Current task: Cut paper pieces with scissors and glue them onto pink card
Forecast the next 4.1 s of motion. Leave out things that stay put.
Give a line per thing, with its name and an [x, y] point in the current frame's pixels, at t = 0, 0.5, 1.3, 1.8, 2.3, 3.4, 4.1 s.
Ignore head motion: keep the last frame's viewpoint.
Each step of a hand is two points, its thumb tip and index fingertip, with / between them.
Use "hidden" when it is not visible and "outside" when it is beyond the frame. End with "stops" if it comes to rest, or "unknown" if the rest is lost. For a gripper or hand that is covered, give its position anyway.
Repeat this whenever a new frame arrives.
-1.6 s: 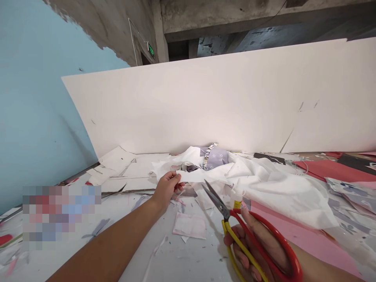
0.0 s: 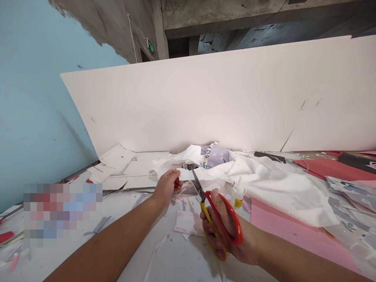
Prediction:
right hand: [211, 188]/[205, 218] [207, 188]/[208, 216] [204, 192]/[208, 218] [205, 193]/[208, 220] [204, 194]/[207, 219] [205, 194]/[208, 219] [203, 196]/[205, 224]

